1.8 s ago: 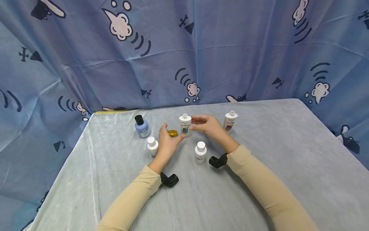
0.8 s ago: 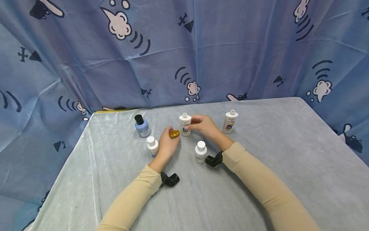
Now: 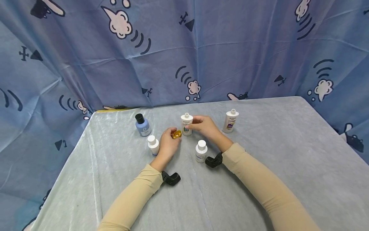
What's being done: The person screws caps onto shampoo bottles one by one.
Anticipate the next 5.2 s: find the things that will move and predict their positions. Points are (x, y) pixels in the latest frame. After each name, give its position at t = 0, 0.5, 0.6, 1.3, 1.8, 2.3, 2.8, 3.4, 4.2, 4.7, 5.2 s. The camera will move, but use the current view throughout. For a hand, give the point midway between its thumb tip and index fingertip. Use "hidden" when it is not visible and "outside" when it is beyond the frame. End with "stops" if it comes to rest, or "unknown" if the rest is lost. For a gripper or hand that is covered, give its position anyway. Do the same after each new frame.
white shampoo bottle with green label: (187, 125) (190, 126) (191, 125) (204, 124) (205, 124) (205, 125) (204, 126) (206, 128) stops
yellow oval bottle cap: (176, 134) (176, 134) (176, 133) (181, 129) (186, 124) (186, 117) (188, 118) (187, 117) (192, 120) (194, 122) (195, 122)
left hand: (185, 133) (186, 133) (186, 132) (189, 128) (193, 123) (193, 114) (192, 117) (192, 115) (196, 117) (199, 120) (200, 120)
right hand: (192, 123) (195, 123) (197, 123) (209, 121) (210, 120) (209, 121) (209, 123) (208, 123) (206, 126) stops

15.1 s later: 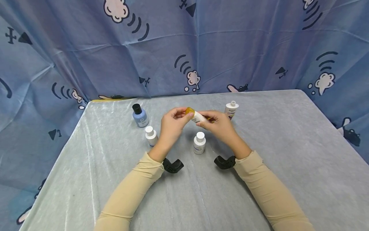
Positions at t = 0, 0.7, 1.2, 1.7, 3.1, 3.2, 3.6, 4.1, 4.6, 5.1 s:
white shampoo bottle with green label: (201, 119) (203, 121) (204, 121) (204, 122) (206, 123) (206, 123) (206, 123) (206, 122) (197, 117) (189, 114)
yellow oval bottle cap: (190, 112) (193, 112) (194, 112) (193, 112) (195, 113) (195, 112) (195, 112) (194, 111) (189, 104) (186, 102)
left hand: (197, 111) (199, 112) (200, 112) (200, 112) (201, 112) (201, 112) (201, 112) (200, 112) (194, 105) (191, 101)
right hand: (203, 118) (205, 119) (206, 119) (205, 121) (206, 120) (206, 120) (206, 119) (206, 118) (198, 112) (193, 110)

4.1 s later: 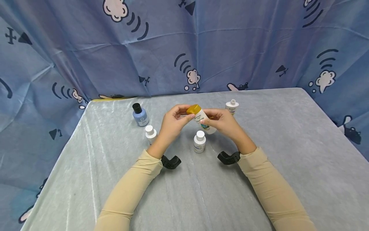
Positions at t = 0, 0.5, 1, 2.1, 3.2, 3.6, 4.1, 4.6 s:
white shampoo bottle with green label: (204, 121) (196, 116) (188, 113) stops
yellow oval bottle cap: (194, 110) (188, 103) stops
left hand: (199, 111) (193, 104) (191, 100) (189, 101) (190, 97) (197, 99) (212, 107) (220, 111)
right hand: (206, 117) (198, 111) (193, 109) (191, 110) (199, 105) (210, 104) (241, 92) (253, 94)

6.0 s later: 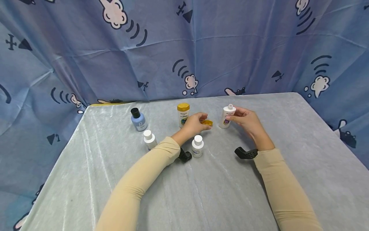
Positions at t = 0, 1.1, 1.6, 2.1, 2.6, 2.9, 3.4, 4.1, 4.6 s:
white shampoo bottle with purple label: (228, 116) (228, 116) (228, 116) (226, 115) (219, 114) (216, 115) (214, 120) (215, 121) (215, 123)
yellow oval bottle cap: (208, 123) (208, 126) (208, 125) (207, 122) (203, 118) (201, 116) (197, 113) stops
left hand: (215, 121) (215, 126) (215, 126) (214, 123) (210, 118) (206, 116) (202, 112) stops
right hand: (233, 112) (232, 113) (232, 113) (229, 112) (222, 111) (218, 114) (216, 118) (214, 118) (213, 121)

